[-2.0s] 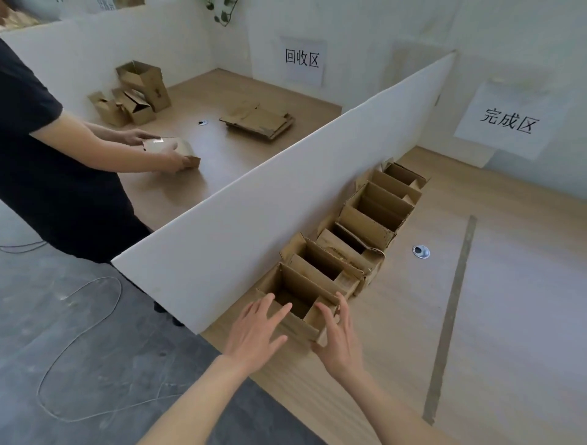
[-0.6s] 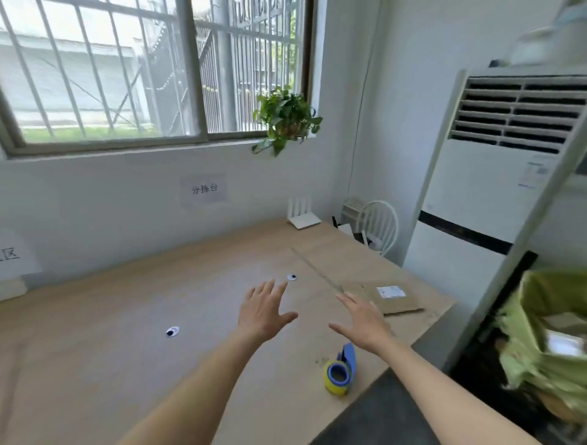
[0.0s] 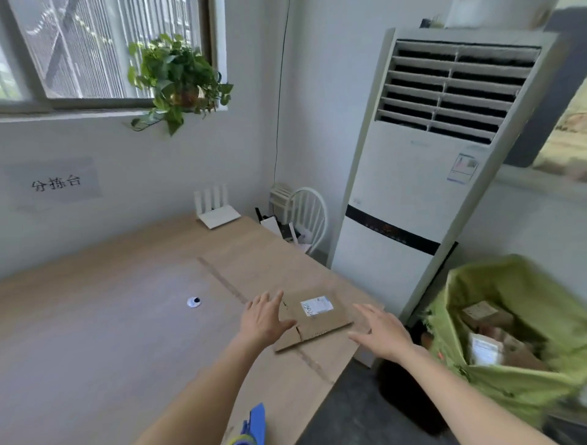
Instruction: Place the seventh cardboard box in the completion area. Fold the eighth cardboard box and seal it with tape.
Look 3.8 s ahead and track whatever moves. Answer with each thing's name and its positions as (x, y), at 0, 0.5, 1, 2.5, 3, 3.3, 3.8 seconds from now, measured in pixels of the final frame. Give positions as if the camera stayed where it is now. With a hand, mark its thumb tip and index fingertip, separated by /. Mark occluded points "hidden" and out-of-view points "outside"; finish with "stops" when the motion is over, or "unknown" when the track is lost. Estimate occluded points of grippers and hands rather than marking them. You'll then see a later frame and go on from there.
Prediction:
cardboard box with white shipping label: (310, 317) (310, 317) (308, 311) (331, 324) (325, 331) (320, 327) (317, 334)
left hand: (297, 317)/(280, 288) (301, 286)/(283, 272) (300, 306)/(269, 299) (324, 337)/(296, 322) (312, 346)/(294, 329) (311, 351)/(296, 334) (323, 346)/(289, 335)
right hand: (347, 332)/(356, 302) (339, 291)/(340, 275) (328, 306)/(327, 284) (337, 313)/(334, 280) (334, 300)/(335, 296) (331, 310)/(325, 293) (340, 326)/(320, 297)

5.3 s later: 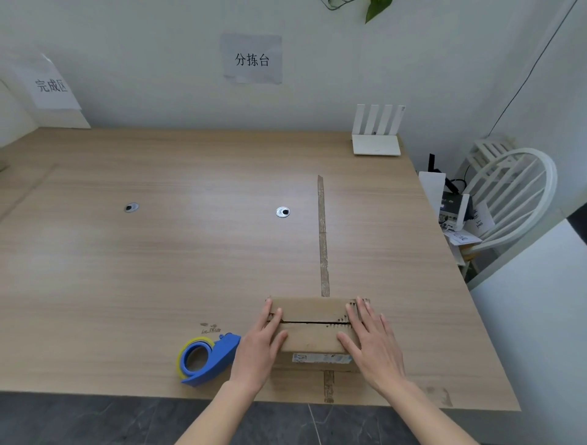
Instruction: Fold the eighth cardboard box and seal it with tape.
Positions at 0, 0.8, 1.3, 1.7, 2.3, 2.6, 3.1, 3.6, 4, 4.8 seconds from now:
cardboard box with white shipping label: (314, 332) (300, 332) (309, 341) (349, 346) (399, 339) (399, 339) (399, 339) (399, 339) (399, 339) (337, 339)
blue tape dispenser with yellow roll: (207, 358) (208, 354) (223, 311) (303, 325) (318, 323) (326, 321) (342, 330) (339, 336) (329, 334) (310, 334)
left hand: (286, 330)/(279, 305) (232, 357)/(216, 328) (233, 309)/(227, 283) (321, 318)/(320, 298) (334, 318)/(323, 301) (346, 321)/(329, 307) (361, 331)/(340, 316) (355, 336)/(335, 321) (343, 335)/(328, 322) (325, 334)/(313, 317)
right hand: (343, 332)/(352, 301) (340, 329)/(345, 302) (337, 328)/(346, 300) (346, 336)/(329, 305) (339, 320)/(341, 329) (386, 326)/(382, 331) (395, 349)/(392, 350) (379, 360)/(378, 362) (363, 355)/(365, 360) (330, 395)/(341, 321)

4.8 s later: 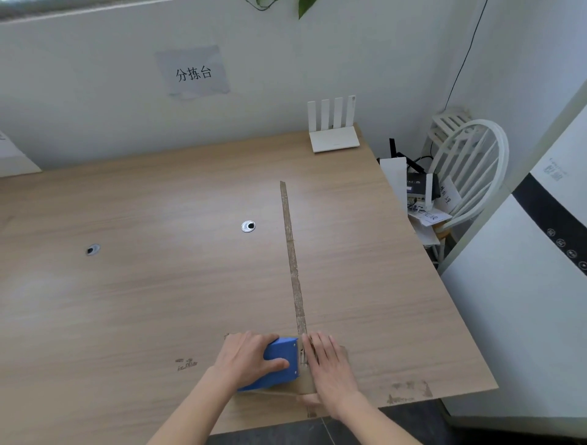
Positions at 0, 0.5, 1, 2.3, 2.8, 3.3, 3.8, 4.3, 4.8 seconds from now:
cardboard box with white shipping label: (280, 376) (265, 359) (264, 357) (269, 349) (281, 341) (268, 321) (273, 328) stops
blue tape dispenser with yellow roll: (269, 363) (195, 362) (173, 366) (185, 360) (184, 362) (185, 363) (198, 346) (178, 314) (195, 385)
left hand: (287, 358)/(277, 340) (218, 355)/(210, 346) (197, 362)/(187, 356) (204, 389)/(196, 349) (256, 317)/(242, 296) (215, 338)/(202, 323) (208, 347)/(201, 326) (191, 317)/(188, 285) (213, 365)/(210, 348)
right hand: (306, 414)/(311, 335) (310, 413)/(318, 338) (318, 412)/(321, 337) (305, 403)/(319, 335) (286, 397)/(305, 352) (268, 395)/(273, 336) (273, 336)/(270, 307) (215, 292)/(211, 294) (312, 341)/(312, 347)

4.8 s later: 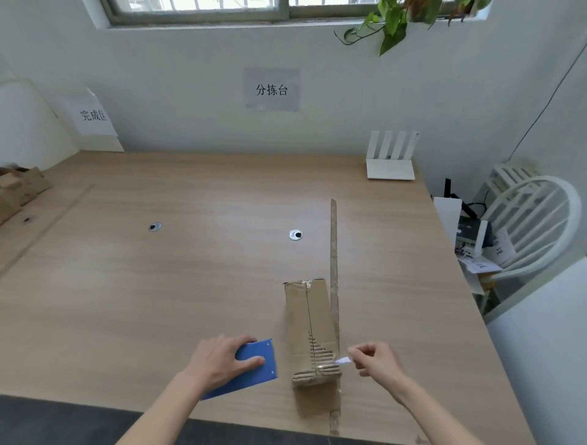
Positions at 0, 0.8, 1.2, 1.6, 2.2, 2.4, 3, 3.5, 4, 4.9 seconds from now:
cardboard box with white shipping label: (312, 334) (312, 334) (309, 329) (308, 328) (306, 327) (311, 325) (348, 333) (312, 324) stops
blue tape dispenser with yellow roll: (244, 367) (262, 378) (260, 370) (246, 370) (243, 355) (229, 349) (228, 345) (228, 345) (238, 344) (252, 333)
left hand: (262, 354)/(257, 338) (275, 363)/(268, 354) (274, 362)/(270, 347) (261, 364)/(252, 355) (262, 376)/(254, 350) (240, 387)/(238, 342) (323, 367)/(321, 322) (298, 358)/(283, 328) (256, 348)/(247, 329) (269, 327)/(262, 311)
right hand: (352, 357)/(352, 362) (339, 367)/(347, 357) (286, 364)/(325, 323) (285, 364)/(322, 319) (282, 394)/(315, 338) (316, 376)/(327, 315) (345, 352)/(364, 322) (315, 347)/(323, 315) (318, 330)/(322, 304) (328, 319)/(328, 323)

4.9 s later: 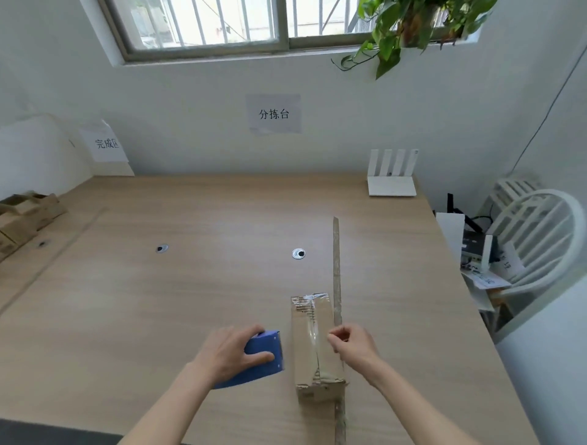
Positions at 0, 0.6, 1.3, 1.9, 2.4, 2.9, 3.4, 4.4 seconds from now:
cardboard box with white shipping label: (316, 346) (316, 346) (316, 350) (309, 340) (312, 341) (307, 343) (307, 342) (292, 216)
blue tape dispenser with yellow roll: (252, 358) (259, 382) (268, 386) (246, 389) (259, 388) (253, 382) (245, 372) hidden
left hand: (270, 350)/(263, 334) (278, 371)/(269, 363) (286, 380)/(277, 371) (267, 383)/(257, 375) (285, 379)/(267, 378) (280, 374)/(267, 358) (270, 372)/(256, 356) (262, 217)/(254, 217)
right hand: (329, 341)/(329, 345) (357, 369)/(357, 373) (328, 360)/(349, 338) (287, 374)/(336, 331) (288, 382)/(337, 335) (285, 388)/(334, 336) (284, 377)/(334, 335) (319, 216)/(315, 219)

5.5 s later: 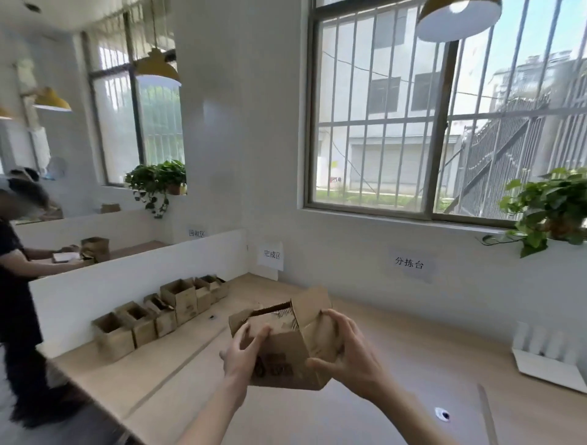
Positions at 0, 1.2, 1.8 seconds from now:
cardboard box with white shipping label: (284, 344) (72, 316) (73, 336)
left hand: (267, 328)/(251, 324) (51, 328)/(41, 322) (60, 347)/(60, 342)
right hand: (307, 363)/(321, 309) (77, 337)/(99, 299) (65, 358)/(90, 330)

